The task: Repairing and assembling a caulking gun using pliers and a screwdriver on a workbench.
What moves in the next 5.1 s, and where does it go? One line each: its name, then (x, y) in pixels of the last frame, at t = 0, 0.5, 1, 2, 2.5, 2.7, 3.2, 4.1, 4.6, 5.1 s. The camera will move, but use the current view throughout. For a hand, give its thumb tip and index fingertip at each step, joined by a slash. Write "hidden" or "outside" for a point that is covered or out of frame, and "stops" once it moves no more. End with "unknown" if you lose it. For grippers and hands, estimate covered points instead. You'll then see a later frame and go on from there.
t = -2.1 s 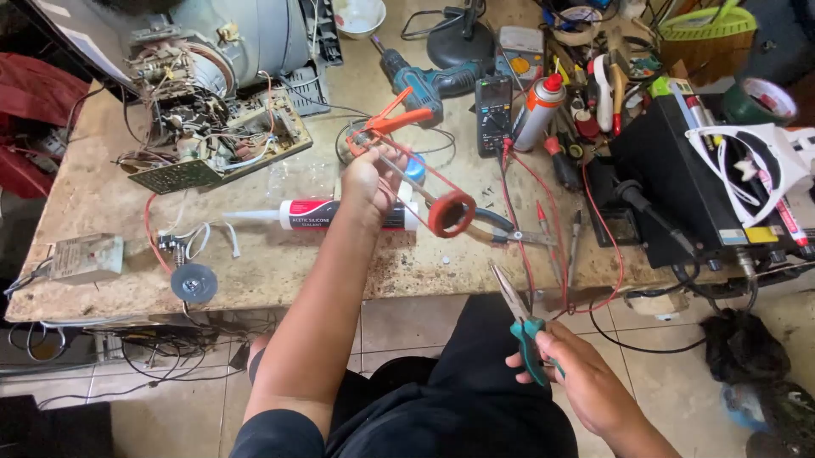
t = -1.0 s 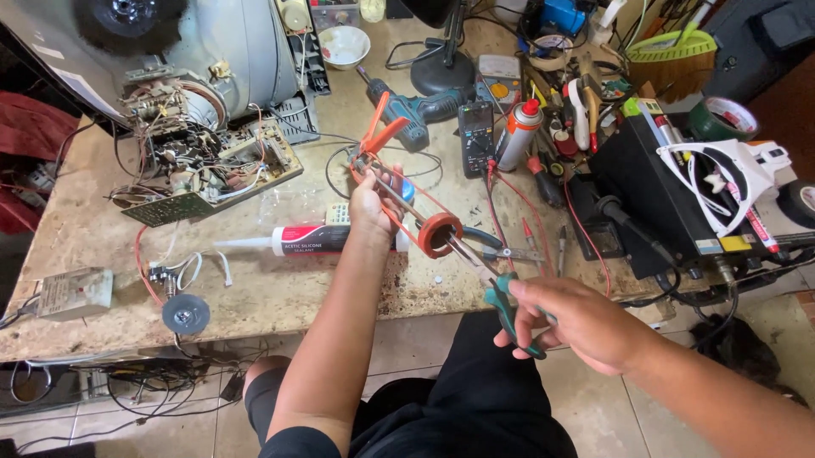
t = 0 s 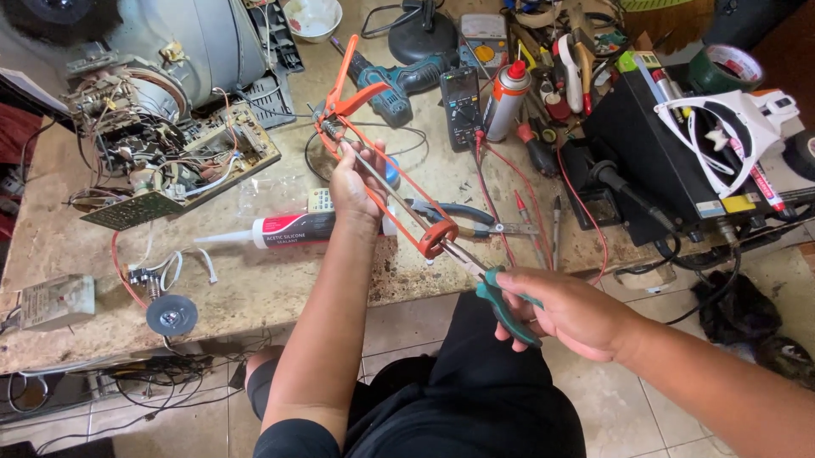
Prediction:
green-handled needle-nose pliers: (490, 282) (492, 277) (502, 246) (502, 271) (498, 273) (495, 266) (488, 272) (491, 258) (483, 262) (478, 258)
left hand: (342, 143)/(359, 143) (376, 143)/(380, 151) (372, 145)/(375, 152) (359, 132)/(370, 137) (361, 129)/(372, 132) (362, 131)/(370, 137) (357, 133)/(365, 140) stops
right hand: (503, 276)/(518, 306) (497, 270)/(496, 298) (506, 269)/(524, 270) (508, 253)/(523, 297) (509, 255)/(526, 296) (508, 269)/(518, 305) (499, 269)/(496, 304) (484, 275)/(514, 289) (492, 251)/(505, 300) (486, 243)/(511, 274)

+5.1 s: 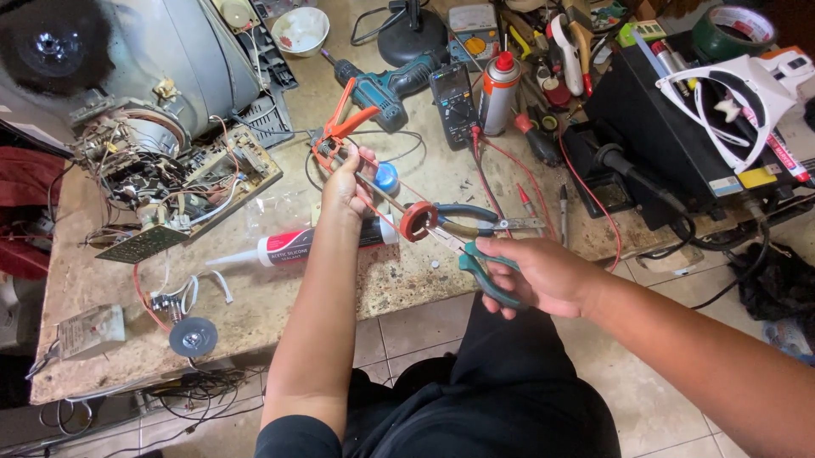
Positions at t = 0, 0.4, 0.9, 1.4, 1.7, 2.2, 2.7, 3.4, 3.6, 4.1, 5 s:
green-handled needle-nose pliers: (471, 257) (465, 259) (462, 254) (466, 249) (462, 239) (462, 246) (461, 245) (456, 249) (457, 246) (461, 239) (454, 246)
metal plunger rod with bent end: (367, 183) (367, 182) (368, 181) (366, 175) (364, 175) (362, 168) stops
left hand: (354, 143)/(360, 148) (353, 145)/(361, 150) (354, 144)/(363, 150) (365, 166)/(369, 169) (366, 166)/(365, 169) (366, 161)/(367, 165) stops
right hand: (479, 241)/(506, 271) (473, 243)/(502, 278) (473, 238)/(503, 272) (473, 235)/(504, 271) (474, 256)/(493, 268) (467, 235)/(489, 262) (468, 228)/(493, 256) (467, 239)/(487, 267) (466, 229)/(495, 261) (457, 254)/(486, 263) (468, 229)/(497, 260)

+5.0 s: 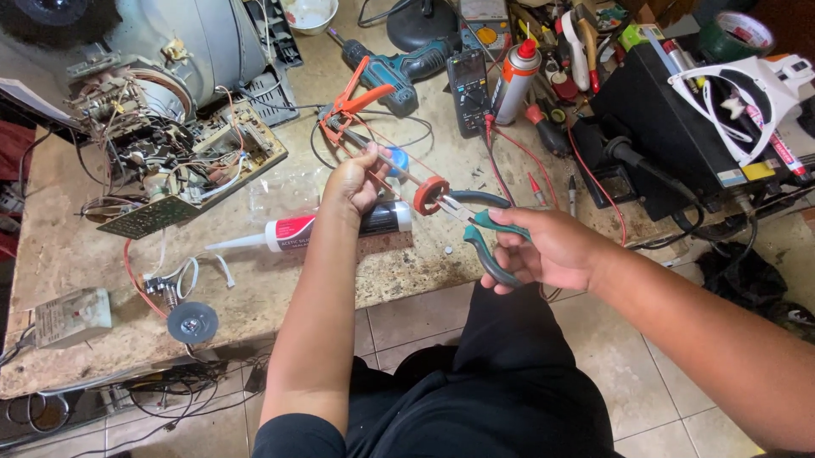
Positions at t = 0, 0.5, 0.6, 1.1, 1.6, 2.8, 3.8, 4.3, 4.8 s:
right hand: (491, 210)/(520, 241) (491, 215)/(519, 247) (490, 212)/(519, 246) (492, 213)/(513, 245) (491, 234)/(506, 265) (491, 213)/(513, 243) (487, 216)/(515, 248) stops

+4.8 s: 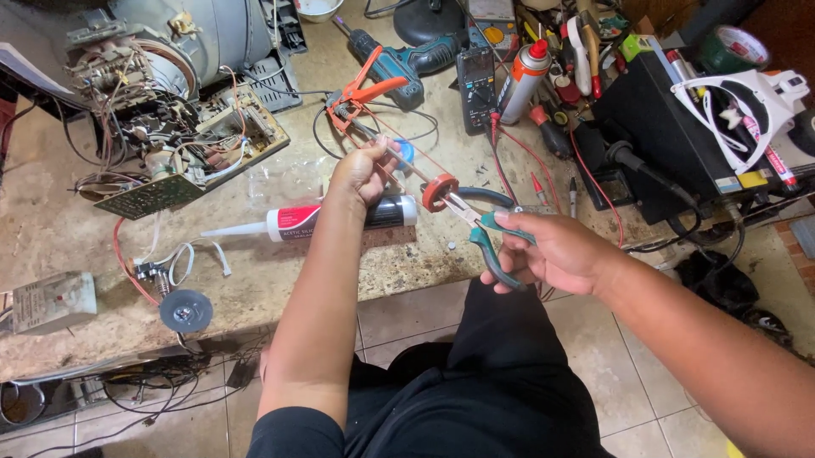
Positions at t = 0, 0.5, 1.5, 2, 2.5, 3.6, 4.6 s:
orange caulking gun: (382, 142) (383, 143) (383, 142) (383, 142) (380, 142) (380, 124) (397, 183)
green-handled needle-nose pliers: (484, 229) (484, 229) (482, 234) (482, 231) (496, 248) (522, 233) (522, 233)
metal plunger rod with bent end: (381, 145) (382, 146) (382, 146) (382, 146) (380, 147) (385, 132) (401, 188)
left hand: (385, 137)/(384, 138) (385, 136)/(384, 138) (386, 136)/(385, 138) (386, 138)/(385, 140) (383, 138)/(382, 138) (388, 131)/(382, 129) (409, 180)/(407, 185)
right hand: (498, 212)/(523, 245) (497, 210)/(523, 244) (495, 224)/(519, 258) (496, 215)/(521, 248) (497, 266)/(518, 273) (467, 230)/(488, 188) (461, 250)/(442, 240)

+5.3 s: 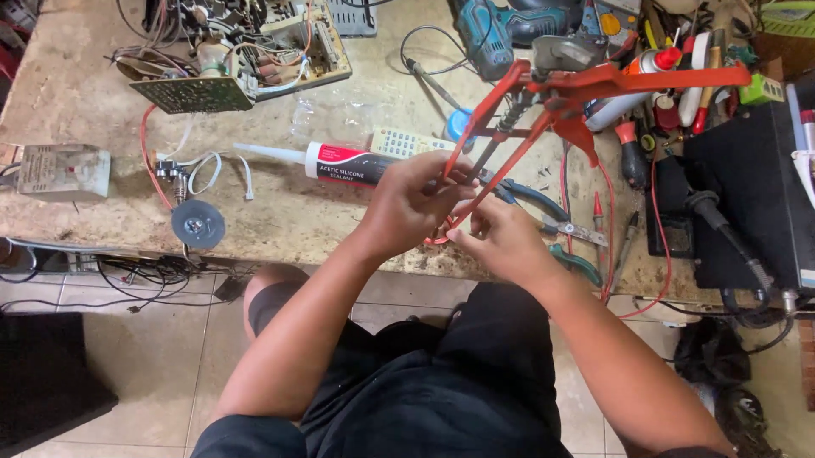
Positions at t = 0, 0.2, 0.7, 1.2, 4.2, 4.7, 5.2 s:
orange caulking gun: (503, 140) (506, 142) (509, 152) (528, 164) (542, 181) (528, 185) (530, 187)
metal plunger rod with bent end: (494, 144) (498, 144) (501, 149) (524, 139) outside outside outside
left hand: (465, 187)/(472, 172) (470, 187)/(475, 171) (476, 194)/(483, 171) (485, 201)/(490, 186) (569, 140)/(579, 109) (562, 134)/(575, 109) (566, 128)/(568, 136)
right hand: (455, 232)/(457, 216) (454, 232)/(458, 214) (486, 232)/(489, 220) (606, 147)/(647, 25) unknown

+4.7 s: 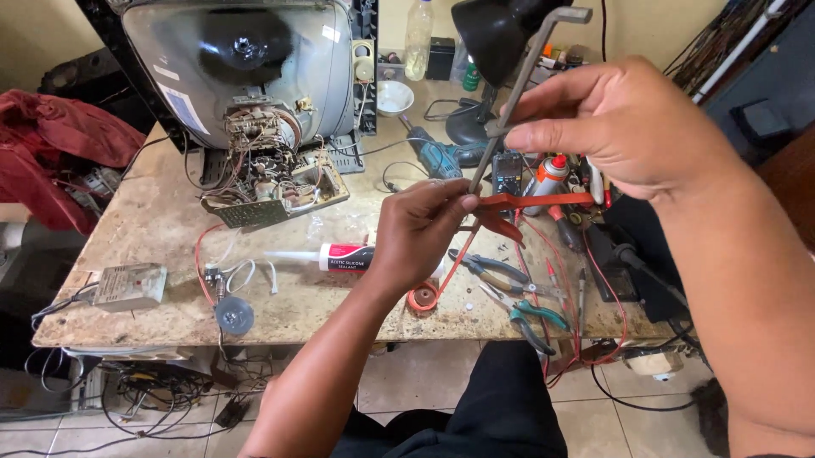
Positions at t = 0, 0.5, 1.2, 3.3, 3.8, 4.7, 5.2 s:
metal plunger rod with bent end: (507, 112) (514, 97) (506, 104) hidden hidden (558, 74) (565, 55)
left hand: (472, 197)/(477, 185) (472, 194)/(476, 199) (478, 196)/(476, 173) (489, 191)/(484, 174) (487, 195)/(481, 177) (481, 198)/(482, 185) (480, 200)/(481, 182)
right hand: (517, 138)/(510, 108) (484, 147)/(481, 143) (482, 151)/(476, 147) unknown

